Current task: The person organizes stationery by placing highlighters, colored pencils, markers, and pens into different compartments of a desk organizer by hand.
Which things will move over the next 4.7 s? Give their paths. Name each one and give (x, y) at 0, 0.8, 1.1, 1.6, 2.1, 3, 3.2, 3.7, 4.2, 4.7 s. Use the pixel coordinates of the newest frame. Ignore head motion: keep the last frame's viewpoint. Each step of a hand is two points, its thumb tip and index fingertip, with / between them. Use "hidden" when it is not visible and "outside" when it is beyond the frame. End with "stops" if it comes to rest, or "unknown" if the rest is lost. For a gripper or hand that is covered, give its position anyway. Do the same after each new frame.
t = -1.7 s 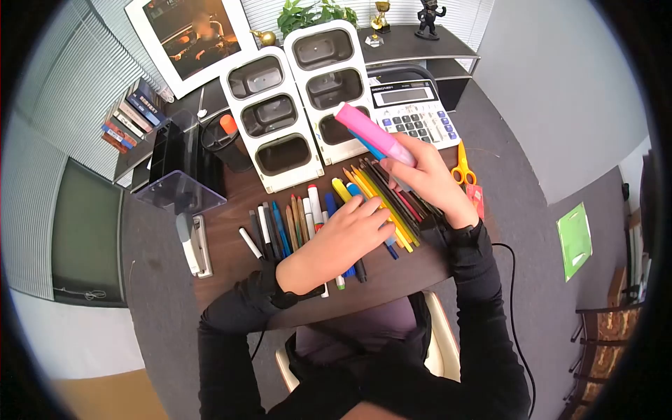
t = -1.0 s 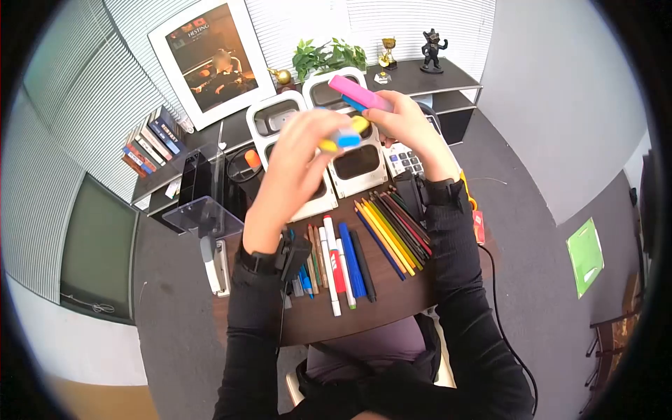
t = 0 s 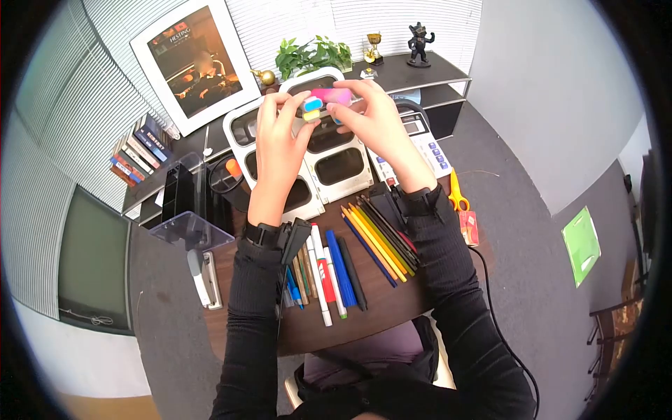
left hand: (312, 124)/(306, 96) (299, 122)/(298, 103) (346, 237)/(348, 213) (374, 298)/(373, 272) (376, 292)/(368, 259) (353, 258)/(359, 245) (344, 258)/(352, 246) (335, 258)/(342, 247) (332, 240)/(338, 235) (350, 242)/(348, 240)
right hand: (333, 109)/(336, 91) (365, 97)/(357, 84) (400, 167)/(401, 155) (380, 258)/(404, 206) (395, 232)/(402, 203) (408, 235)/(404, 211) (410, 235)/(404, 211) stops

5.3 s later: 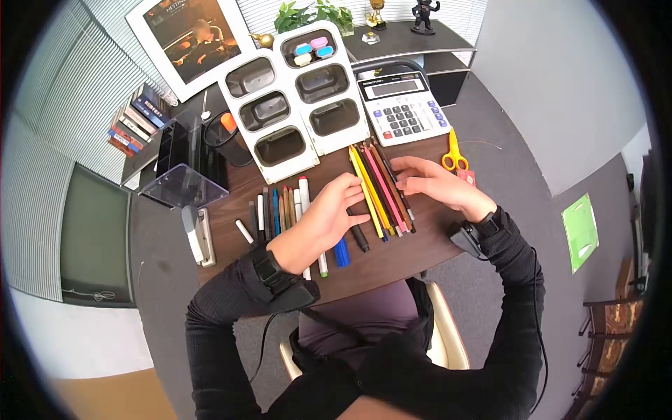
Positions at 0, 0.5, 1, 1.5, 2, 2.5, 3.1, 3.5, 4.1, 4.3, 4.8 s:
bunch of colored pencils: (382, 190) (377, 192) (377, 192) (376, 189) (372, 190) (374, 188) (374, 183) (369, 160) (374, 145) (373, 148) (376, 153)
left hand: (357, 174)/(368, 177) (362, 175)/(375, 177) (373, 181)/(376, 178) (378, 184)/(384, 178) (374, 184)/(377, 180) (374, 185)/(378, 177) (374, 188)/(373, 175) (375, 176)/(370, 155) (377, 166)/(361, 134) (376, 171)/(360, 136) (374, 177)/(354, 135)
right hand: (402, 185)/(390, 167) (396, 174)/(388, 168) (378, 190)/(376, 182) (375, 194)/(378, 169) (369, 213)/(378, 168) (369, 210)/(375, 162) (371, 207)/(372, 157) (367, 186)/(370, 134) (354, 167)/(369, 120) (353, 168)/(368, 123) (358, 172)/(367, 133)

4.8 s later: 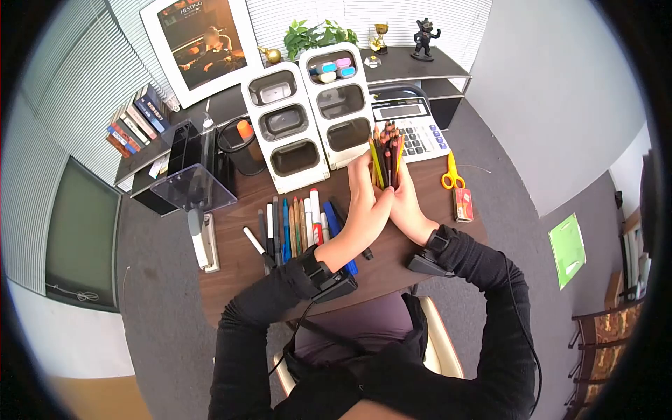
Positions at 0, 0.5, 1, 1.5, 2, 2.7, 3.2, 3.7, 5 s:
bunch of colored pencils: (386, 169) (382, 162) (379, 175) (373, 168) (369, 175) (365, 154) (367, 148) (359, 146) (354, 144)
left hand: (385, 191)/(370, 151) (389, 194)/(366, 149) (371, 179)/(361, 161) (358, 167)/(342, 144) (364, 160)/(366, 151) (375, 171)/(374, 142) (375, 162)/(375, 147) (393, 197)/(401, 178) (283, 231)/(268, 223)
right hand: (370, 186)/(379, 150) (369, 186)/(373, 158) (379, 203)/(372, 189) (368, 185)/(359, 182) (362, 170)/(354, 175) (375, 137)/(362, 139) (382, 141)/(372, 134) (386, 142)/(375, 134) (321, 260)/(336, 193)

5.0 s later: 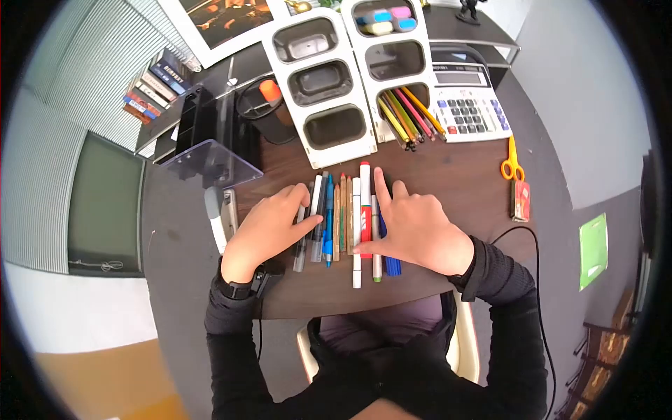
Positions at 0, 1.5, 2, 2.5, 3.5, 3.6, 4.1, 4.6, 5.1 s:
bunch of red, blue and white markers: (371, 224) (387, 203) (399, 162) (418, 167) (388, 186) (392, 186) (380, 182) (400, 145) (440, 84)
left hand: (318, 219)/(299, 208) (398, 269)/(400, 246) (407, 252)/(402, 232) (386, 230)/(377, 217) (401, 206)/(393, 163) (407, 212)/(398, 164) (420, 204)/(418, 177) (425, 180)/(406, 121) (334, 195)/(342, 177)
right hand: (361, 256)/(384, 174) (397, 217)/(369, 165) (389, 185)/(380, 127) (402, 196)/(387, 159) (388, 212)/(376, 178) (389, 212)/(374, 176) (385, 222)/(375, 198) (420, 196)/(408, 154) (475, 108)/(471, 91)

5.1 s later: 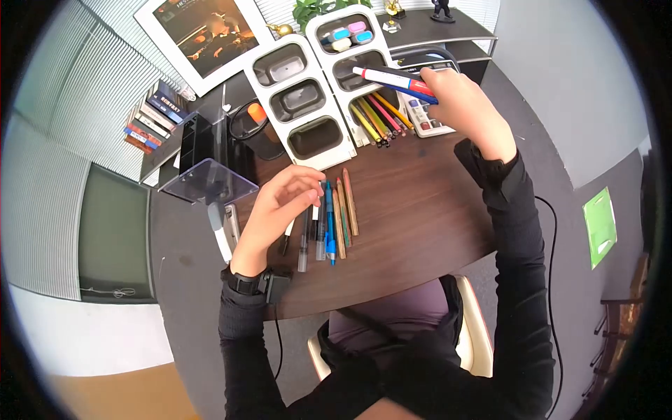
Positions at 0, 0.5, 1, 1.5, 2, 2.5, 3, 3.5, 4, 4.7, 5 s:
bunch of red, blue and white markers: (401, 84) (363, 73) (365, 76) (354, 78) (366, 83) stops
bunch of natural wood pencils: (344, 210) (344, 210) (344, 210) (344, 210) (344, 210) (344, 210) (344, 210) (344, 208) (349, 190) (345, 172) (343, 168)
bunch of black, white and gray pens: (309, 230) (309, 230) (306, 223) (315, 222) (316, 221) (316, 221) (316, 221) (312, 217) (311, 218) (312, 220) (306, 210)
left hand: (315, 194)/(321, 178) (295, 189)/(303, 182) (298, 216)/(284, 196) (316, 219)/(309, 186) (318, 210)/(313, 188) (318, 211)/(314, 190) (304, 208)/(299, 190) (325, 221)/(308, 181) (322, 217)/(304, 177) (308, 218)/(302, 190) (311, 196)/(306, 184)
right hand: (438, 100)/(431, 85) (386, 68)/(383, 63) (388, 81)/(376, 58) (370, 75)/(356, 64) (391, 95)/(368, 71) (375, 85)/(360, 70) (388, 93)/(359, 61) (345, 240)/(340, 206) (369, 202)/(353, 184) (338, 185)/(343, 179) (336, 180)/(338, 177)

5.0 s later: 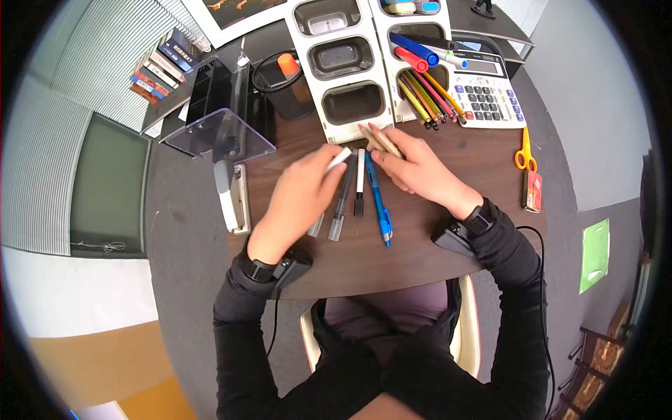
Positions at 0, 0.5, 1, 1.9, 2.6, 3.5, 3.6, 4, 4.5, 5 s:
bunch of natural wood pencils: (382, 143) (384, 138) (387, 151) hidden (334, 62) (346, 68) stops
bunch of black, white and gray pens: (334, 184) (343, 176) (331, 178) (338, 177) (339, 179) (334, 170) (328, 165) (327, 155) (336, 143) (347, 122)
blue ballpoint pen: (379, 199) (379, 199) (379, 199) (379, 199) (379, 199) (379, 199) (379, 199) (379, 201) (397, 175) (399, 134)
left hand: (342, 168)/(338, 154) (345, 182)/(335, 172) (337, 185)/(314, 180) (336, 195)/(323, 189) (337, 193)/(324, 186) (342, 180)/(332, 189) (338, 173)/(329, 183) (332, 149)/(337, 167) (334, 127)/(353, 141) (340, 107)/(351, 114)
right hand: (375, 155)/(375, 152) (375, 152)/(371, 150) (382, 156)/(367, 148) (347, 62)/(341, 59) (343, 72)/(334, 64) (371, 113)/(370, 94) (386, 202)/(394, 179) (376, 243)/(374, 223) (401, 190)/(392, 170) (409, 149)/(393, 132)

